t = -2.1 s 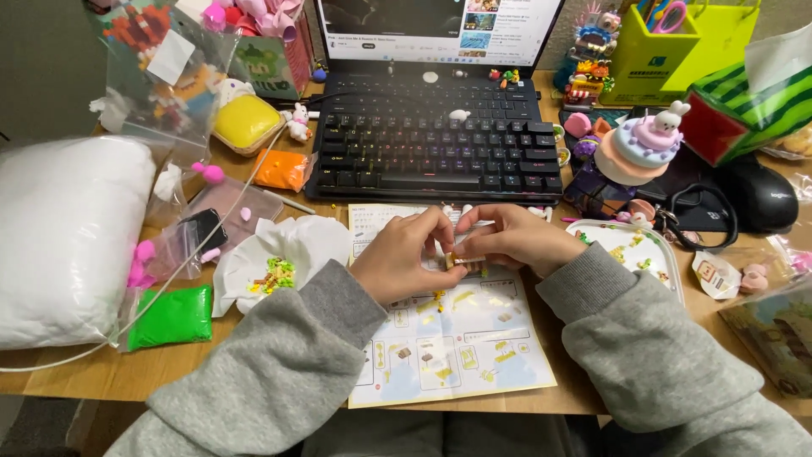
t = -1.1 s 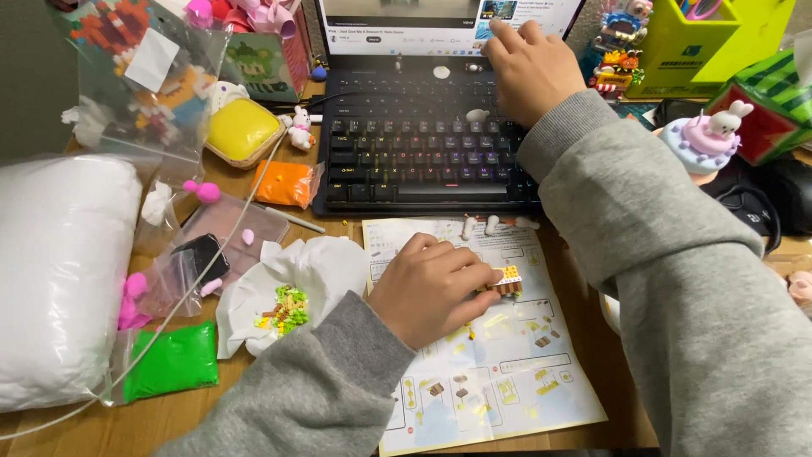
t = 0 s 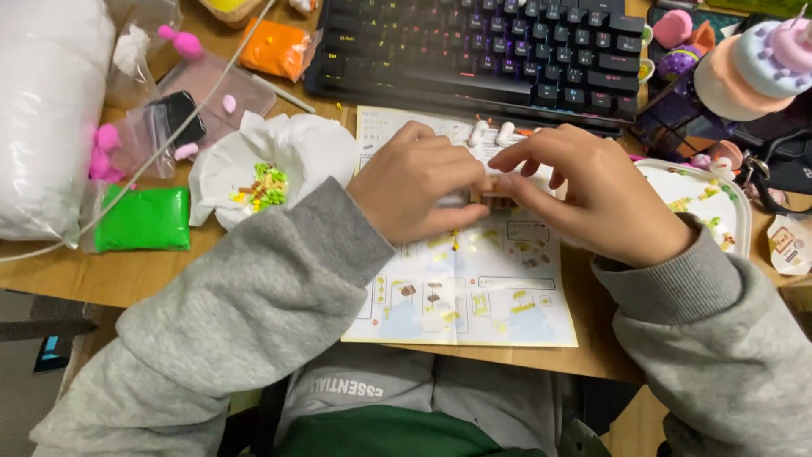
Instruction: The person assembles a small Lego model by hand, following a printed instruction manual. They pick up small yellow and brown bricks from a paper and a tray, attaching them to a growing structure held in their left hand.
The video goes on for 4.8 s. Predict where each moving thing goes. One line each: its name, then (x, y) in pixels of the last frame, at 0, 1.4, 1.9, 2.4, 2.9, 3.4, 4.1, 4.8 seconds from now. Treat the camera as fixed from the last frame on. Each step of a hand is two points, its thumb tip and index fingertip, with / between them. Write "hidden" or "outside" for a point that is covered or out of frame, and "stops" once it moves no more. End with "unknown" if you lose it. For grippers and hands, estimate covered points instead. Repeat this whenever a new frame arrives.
left hand: (487, 208)/(476, 195) (485, 199)/(487, 170) (433, 225)/(451, 168) (434, 205)/(436, 202) (440, 211)/(428, 209) (434, 225)/(436, 210) (429, 225)/(450, 191) (420, 202)/(438, 183)
right hand: (496, 184)/(493, 176) (535, 304)/(515, 183) (521, 230)/(513, 163) (514, 206)/(514, 171) (514, 205)/(516, 174) (518, 207)/(516, 169) (484, 235)/(472, 211) (527, 196)/(521, 175)

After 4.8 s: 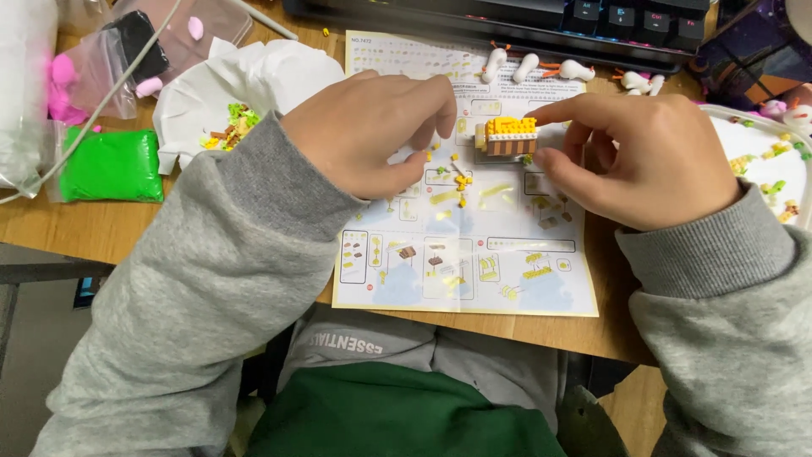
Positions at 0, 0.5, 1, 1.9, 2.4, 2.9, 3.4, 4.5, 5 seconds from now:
left hand: (417, 155)/(439, 131) (447, 163)/(457, 124) (462, 179)/(468, 112) (461, 219)/(470, 104) unknown
right hand: (546, 150)/(541, 124) (536, 170)/(537, 121) (541, 304)/(542, 277) (521, 326)/(521, 288) (525, 330)/(522, 283) (526, 329)/(525, 286) (525, 327)/(526, 288) (533, 214)/(527, 203) (531, 136)/(539, 103)

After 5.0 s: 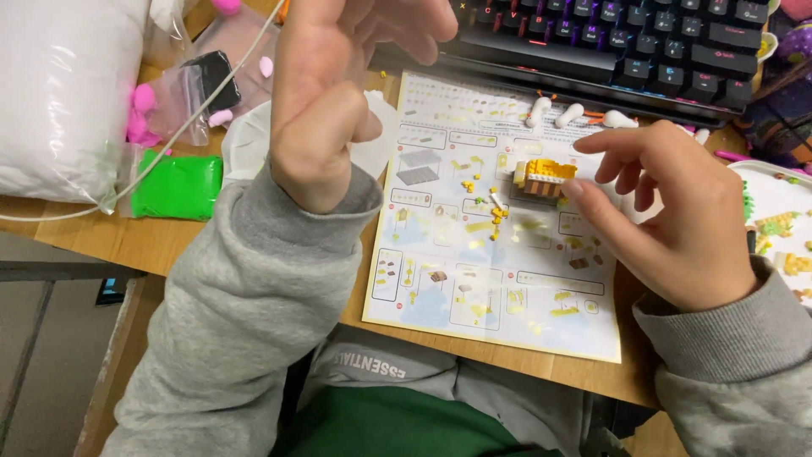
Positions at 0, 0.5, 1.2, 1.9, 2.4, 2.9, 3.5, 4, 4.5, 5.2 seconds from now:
long thin yellow brick: (680, 252) (680, 252) (680, 252) (680, 252) (680, 252) (680, 252) (680, 252) (680, 252) (674, 250) (704, 271)
left hand: (375, 134)/outside (433, 212)/(446, 192) (445, 256)/(435, 207) (445, 253)/(435, 211) (473, 227)/(447, 198) (481, 185)/(429, 183) (475, 180)/(428, 180) (483, 190)/(435, 188) (486, 180)/(439, 183) (490, 180)/(442, 182)
right hand: (574, 179)/(583, 149) (587, 270)/(610, 244) (574, 322)/(584, 274) (766, 244)/(761, 228) outside outside (798, 311)/(787, 302) (722, 264)/(714, 250) (685, 260)/(679, 242) (702, 278)/(719, 272)

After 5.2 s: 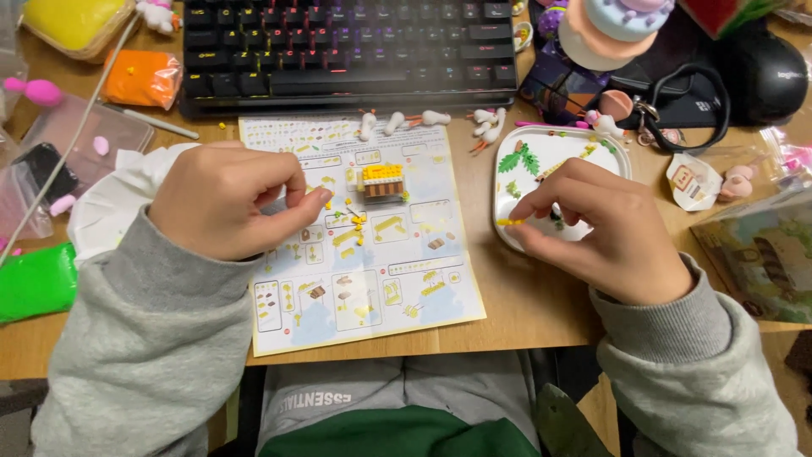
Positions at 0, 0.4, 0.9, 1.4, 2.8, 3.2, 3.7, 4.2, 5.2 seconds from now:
long thin yellow brick: (506, 222) (403, 250) stops
small yellow brick: hidden hidden (399, 164) (397, 162) (395, 164) (385, 170) (380, 170) (383, 177) (387, 171)
left hand: (323, 195)/(281, 208) (335, 194)/(308, 201) (326, 185)/(313, 183) (315, 193)/(310, 192) (287, 141)/(293, 94) (376, 198)/(382, 163) (378, 199)/(370, 157) (378, 200)/(377, 180) (381, 198)/(378, 179)
right hand: (509, 228)/(519, 219) (409, 238)/(409, 230) (405, 171)/(412, 158) (406, 155)/(409, 156) (406, 155)/(406, 156) (392, 167)/(392, 164) (381, 169)/(390, 170) (384, 174)/(389, 172) (390, 164)/(395, 168)

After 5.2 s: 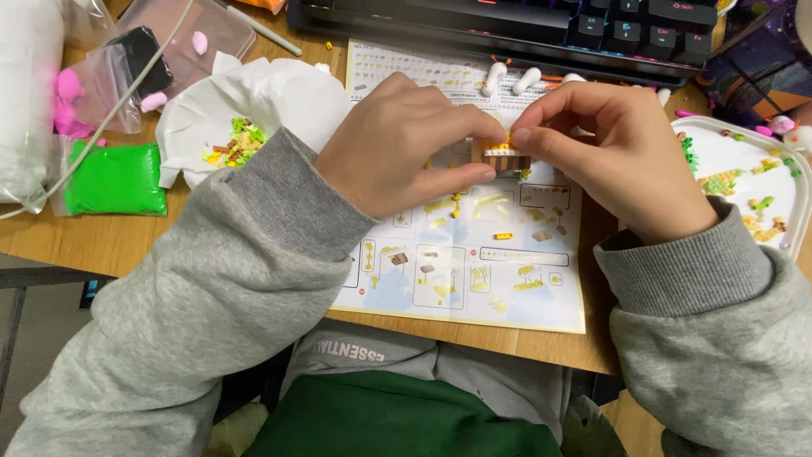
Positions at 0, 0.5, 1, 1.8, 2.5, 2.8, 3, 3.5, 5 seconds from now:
long thin yellow brick: (502, 236) (502, 236) (502, 236) (502, 236) (502, 236) (502, 236) (508, 210) (518, 144) (527, 146)
left hand: (493, 170)/(497, 147) (496, 168)/(496, 143) (500, 161)/(472, 152) (494, 160)/(476, 151) (499, 162)/(495, 144) (501, 169)/(490, 129) (500, 169)/(490, 134) (503, 163)/(510, 134) (502, 162)/(518, 148)
right hand: (514, 131)/(517, 137) (522, 134)/(525, 136) (509, 132)/(518, 140) (524, 128)/(541, 97) (541, 249)/(512, 234) (521, 248)/(507, 220) (522, 216)/(515, 208) (538, 139)/(536, 131) (540, 145)/(538, 149)

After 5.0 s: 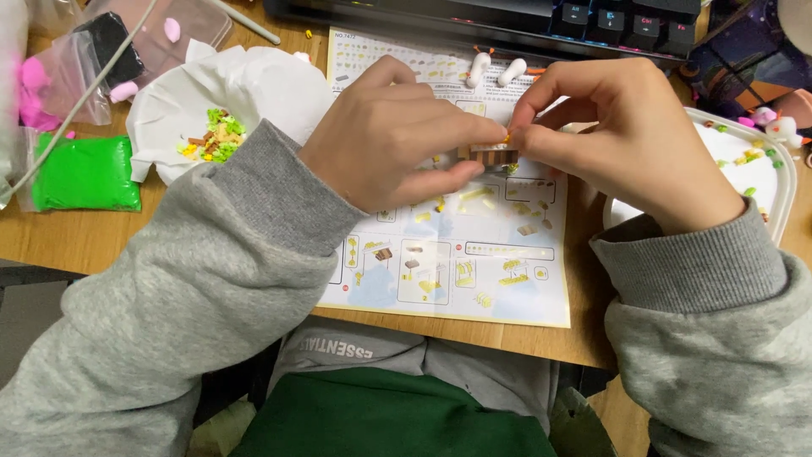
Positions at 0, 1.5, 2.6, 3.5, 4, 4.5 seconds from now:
left hand: (482, 154)/(497, 139) (484, 148)/(483, 148) (486, 159)/(474, 126) (478, 163)/(474, 129) (478, 165)/(470, 122) (480, 159)/(496, 149)
right hand: (520, 136)/(518, 140) (503, 131)/(503, 129) (524, 124)/(503, 111) (497, 133)/(500, 124) (510, 114)/(495, 111) (514, 108)/(500, 107)

